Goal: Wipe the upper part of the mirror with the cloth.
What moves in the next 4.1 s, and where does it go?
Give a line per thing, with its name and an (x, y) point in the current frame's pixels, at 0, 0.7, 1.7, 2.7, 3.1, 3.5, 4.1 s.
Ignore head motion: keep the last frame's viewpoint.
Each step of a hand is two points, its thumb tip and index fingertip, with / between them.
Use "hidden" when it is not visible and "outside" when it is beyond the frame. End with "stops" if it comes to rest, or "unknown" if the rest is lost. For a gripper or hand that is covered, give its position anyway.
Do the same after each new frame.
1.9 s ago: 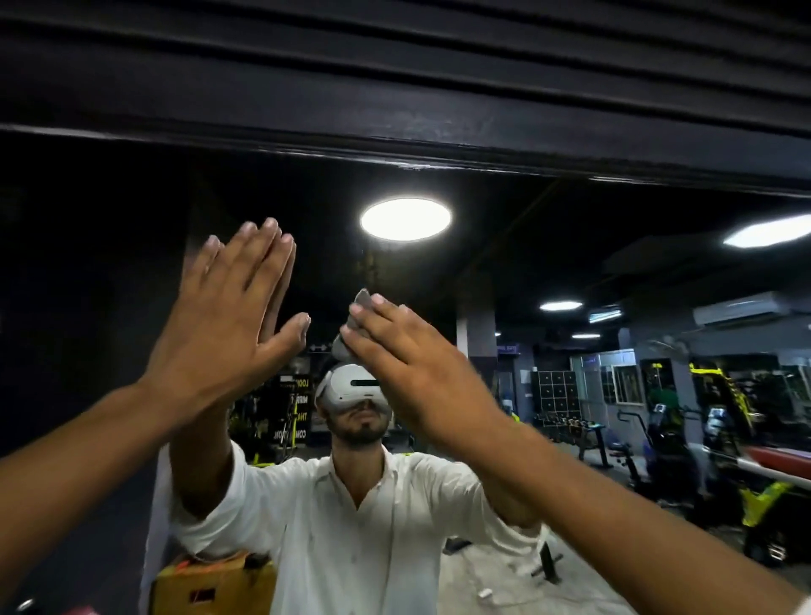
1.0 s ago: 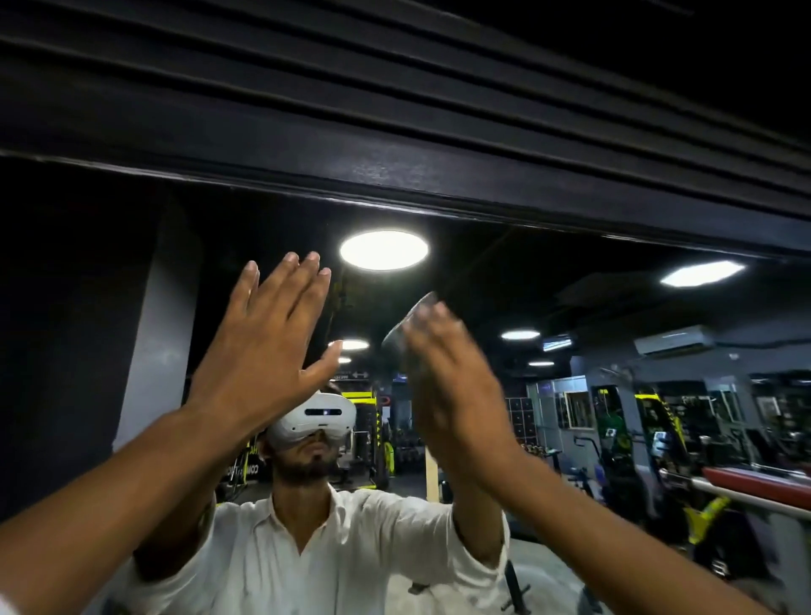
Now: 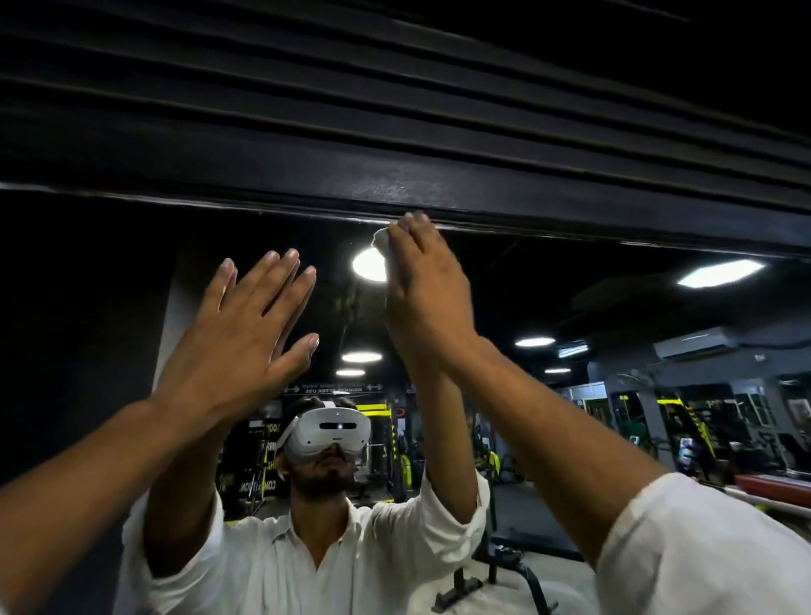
small grey cloth: (390, 241) (395, 364) (382, 439) (316, 293) (165, 269) (183, 349) (251, 441)
left hand: (312, 335)/(304, 266) (310, 437)/(312, 357) (333, 437)/(337, 359) (128, 329)/(128, 251) (113, 336)/(110, 259) (124, 388)/(129, 308) (123, 500)/(129, 408)
right hand: (400, 265)/(401, 222) (399, 407)/(398, 351) (397, 490)/(376, 435) (344, 319)/(323, 269) (178, 300)/(164, 249) (189, 394)/(185, 334) (275, 486)/(253, 421)

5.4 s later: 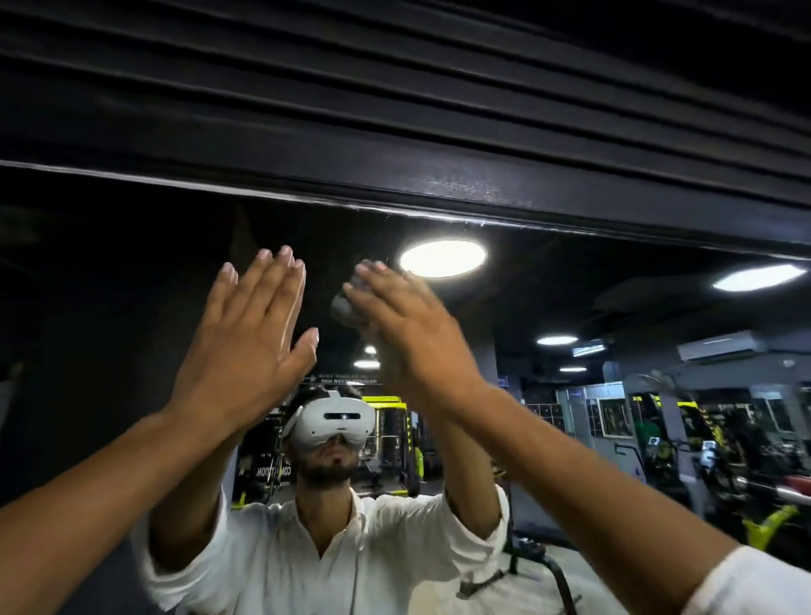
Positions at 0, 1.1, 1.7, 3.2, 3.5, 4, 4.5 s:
small grey cloth: (354, 295) (498, 297) (440, 373) (222, 257) (307, 302) (253, 378) (252, 257)
left hand: (311, 330)/(290, 263) (335, 434)/(360, 367) (307, 446)/(333, 374) (150, 366)/(146, 285) (159, 446)/(160, 351) (155, 455)/(152, 360) (51, 364)/(62, 280)
right hand: (378, 315)/(353, 279) (512, 323)/(510, 275) (438, 405)/(449, 345) (236, 295)/(221, 239) (321, 334)/(312, 283) (280, 426)/(246, 362) (258, 274)/(264, 232)

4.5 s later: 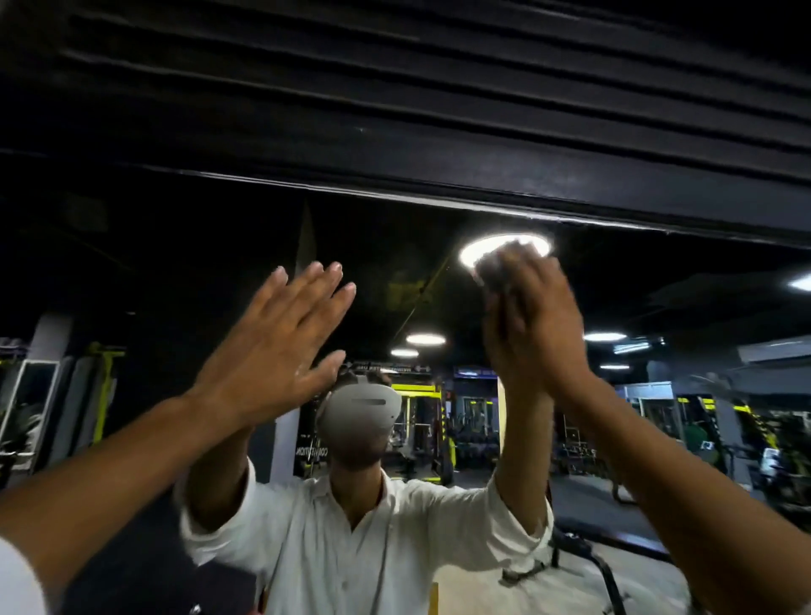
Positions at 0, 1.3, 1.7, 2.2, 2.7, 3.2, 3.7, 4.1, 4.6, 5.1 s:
small grey cloth: (497, 266) (433, 387) (371, 332) (357, 279) (324, 224) (241, 213) (308, 280) (235, 338) (203, 369) (192, 245)
left hand: (341, 354)/(343, 284) (330, 444)/(352, 375) (284, 383)/(287, 312) (279, 383)/(291, 315) (210, 311)/(219, 246) (207, 312)/(218, 247) (178, 383)/(183, 308) (177, 385)/(183, 310) (136, 391)/(172, 321) (54, 294)/(55, 218)
right hand: (508, 282)/(505, 244) (440, 435)/(441, 375) (390, 374)/(374, 319) (363, 309)/(354, 268) (325, 241)/(333, 209) (247, 231)/(252, 194) (317, 302)/(310, 257) (256, 380)/(230, 323) (208, 424)/(202, 358) (189, 268)/(208, 221)

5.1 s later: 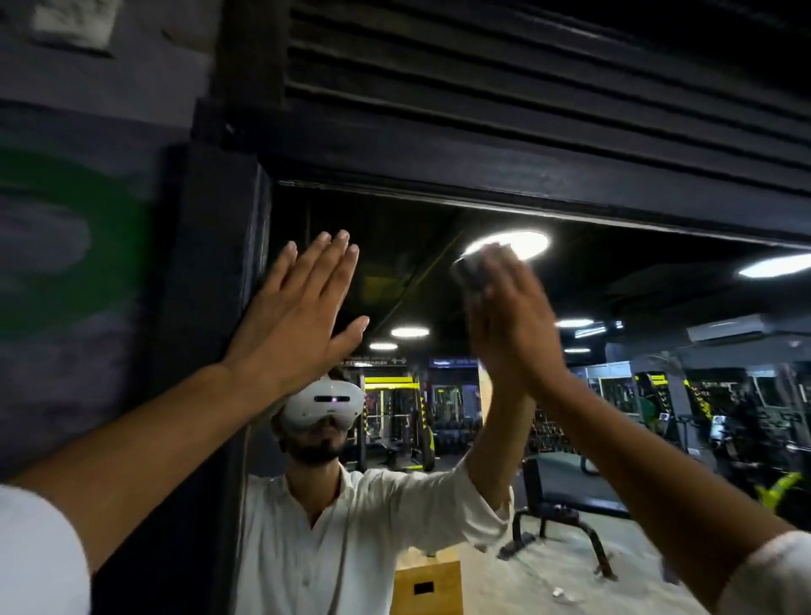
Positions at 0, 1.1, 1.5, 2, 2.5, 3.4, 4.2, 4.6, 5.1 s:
small grey cloth: (474, 269) (258, 226) (345, 242) (513, 250) (532, 322) (334, 347) (278, 419) outside outside
left hand: (364, 315)/(346, 246) (247, 349)/(222, 273) (244, 370)/(237, 288) (349, 373)/(337, 297) (414, 418)/(416, 345) (261, 454)/(278, 375) (198, 603)/(190, 497) outside outside/(186, 613)
right hand: (480, 289)/(483, 247) (269, 259)/(265, 207) (355, 264)/(344, 221) (509, 264)/(522, 229) (533, 350)/(542, 303) (340, 391)/(336, 329) (292, 461)/(279, 400) outside outside

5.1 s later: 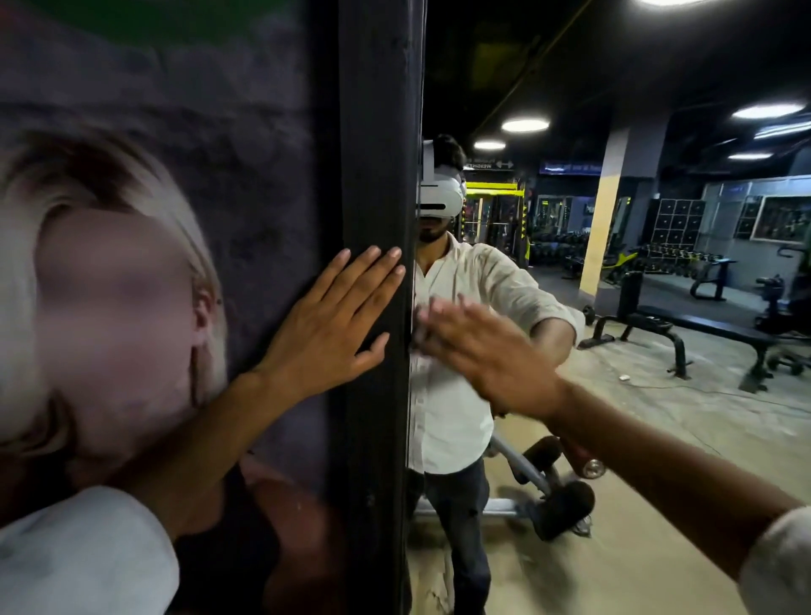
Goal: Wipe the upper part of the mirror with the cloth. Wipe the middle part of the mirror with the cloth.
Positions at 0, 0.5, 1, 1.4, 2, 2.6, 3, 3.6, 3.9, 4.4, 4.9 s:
small grey cloth: (424, 327) (447, 211) (436, 339) (461, 370) (564, 93) (517, 483) outside outside outside outside (550, 557)
left hand: (381, 323)/(389, 257) (385, 257)/(401, 189) (419, 310)/(441, 249) (426, 317)/(440, 255) (473, 163)/(490, 87) (503, 491)/(507, 458) (509, 576)/(491, 581) outside/(505, 606) outside/(530, 608) (506, 579)/(496, 568) (512, 499)/(517, 500)
right hand: (458, 344)/(419, 323) (488, 232)/(443, 197) (467, 353)/(433, 335) (491, 386)/(457, 366) (588, 149)/(563, 94) (527, 494)/(525, 443) (526, 589)/(503, 577) outside outside outside/(566, 590) (556, 561)/(543, 529)

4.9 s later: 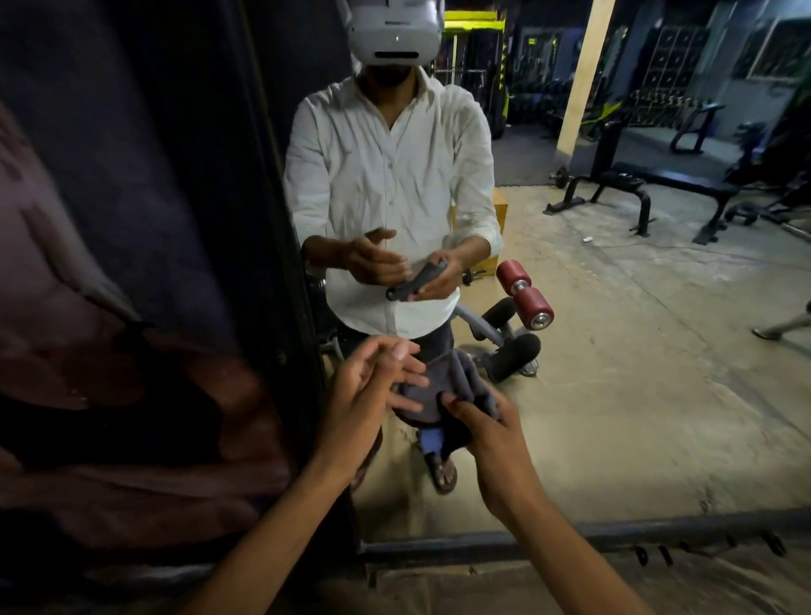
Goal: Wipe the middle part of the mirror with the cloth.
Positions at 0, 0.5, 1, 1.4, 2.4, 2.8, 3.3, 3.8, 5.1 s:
small grey cloth: (444, 396) outside outside (451, 62) (459, 24) outside outside outside outside
left hand: (399, 348)/(413, 350) outside outside outside outside outside outside outside outside
right hand: (449, 399)/(438, 373) outside outside (431, 135)/(409, 61) (435, 92)/(411, 17) outside outside outside outside

